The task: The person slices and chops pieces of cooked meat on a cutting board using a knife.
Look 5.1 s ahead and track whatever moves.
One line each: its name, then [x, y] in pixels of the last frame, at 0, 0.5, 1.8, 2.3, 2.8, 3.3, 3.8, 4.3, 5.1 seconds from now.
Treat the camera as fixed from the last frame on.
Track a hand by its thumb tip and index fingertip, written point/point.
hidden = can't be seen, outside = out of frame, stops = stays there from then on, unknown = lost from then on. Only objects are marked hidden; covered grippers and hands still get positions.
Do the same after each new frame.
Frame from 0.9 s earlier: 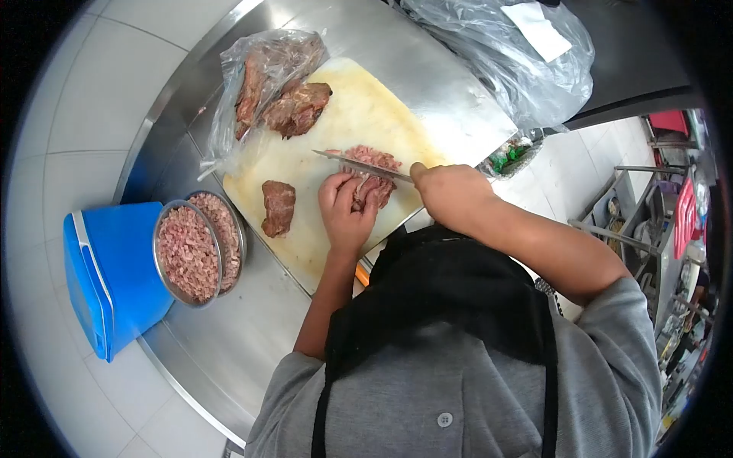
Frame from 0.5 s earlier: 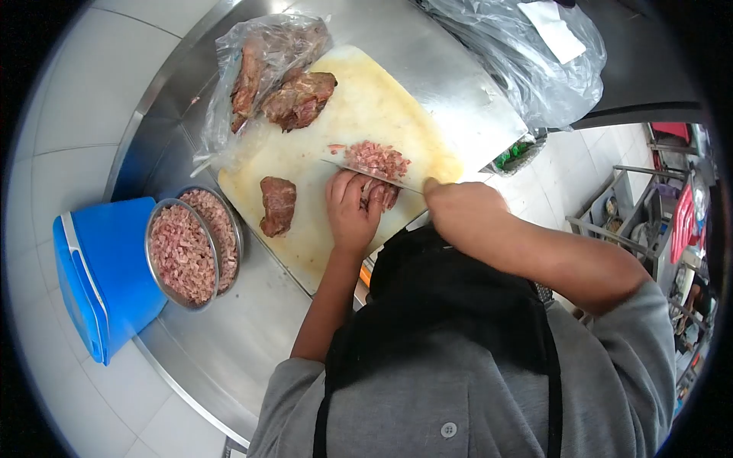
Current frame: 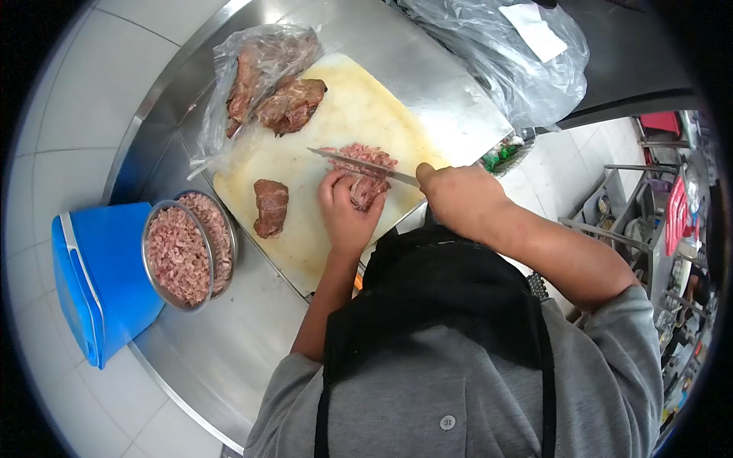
large kitchen knife: [378, 169] [360, 177] [360, 179] [373, 189] [359, 187] [366, 195] [374, 204] [366, 205] [370, 215]
left hand: [381, 195]/[355, 179] [371, 195]/[357, 183] [384, 205]/[357, 188] [367, 207]/[358, 198] [361, 205]/[353, 196] [354, 206]/[347, 200] [355, 206]/[349, 200] [349, 208]/[344, 202] [345, 217]/[343, 211]
right hand: [439, 193]/[435, 183] [426, 207]/[424, 198] [411, 197]/[409, 188] [435, 213]/[431, 204] [425, 213]/[420, 202] [434, 225]/[429, 212] [434, 231]/[429, 219] [426, 233]/[421, 222] [420, 238]/[418, 230]

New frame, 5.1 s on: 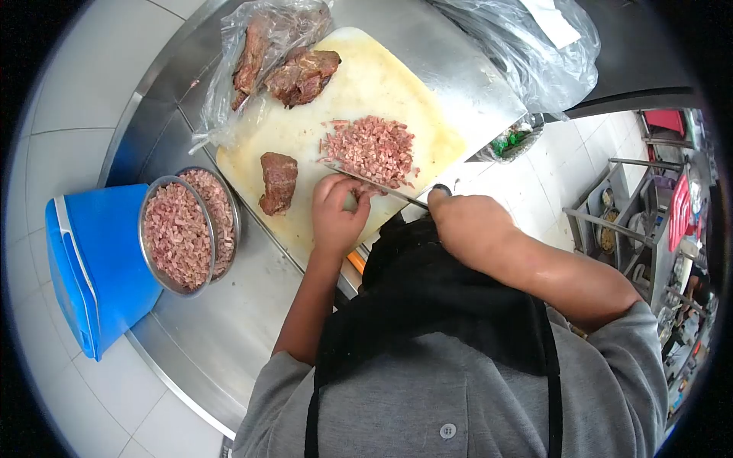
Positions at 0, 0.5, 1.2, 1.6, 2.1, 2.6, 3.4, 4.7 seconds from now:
large kitchen knife: [387, 189] [387, 170] [388, 162] [387, 173] [374, 171] [393, 187] [388, 194] [430, 157]
left hand: [359, 191]/[357, 185] [332, 168]/[324, 152] [368, 191]/[356, 179] [367, 188]/[361, 183] [363, 191]/[361, 185] [364, 195]/[362, 188] [357, 200]/[359, 190] [361, 155]/[331, 136]
right hand: [440, 214]/[437, 206] [441, 194]/[436, 186] [460, 185]/[454, 175] [451, 196]/[446, 188] [443, 192]/[438, 184] [456, 208]/[449, 196] [444, 213]/[438, 202] [486, 185]/[493, 182]

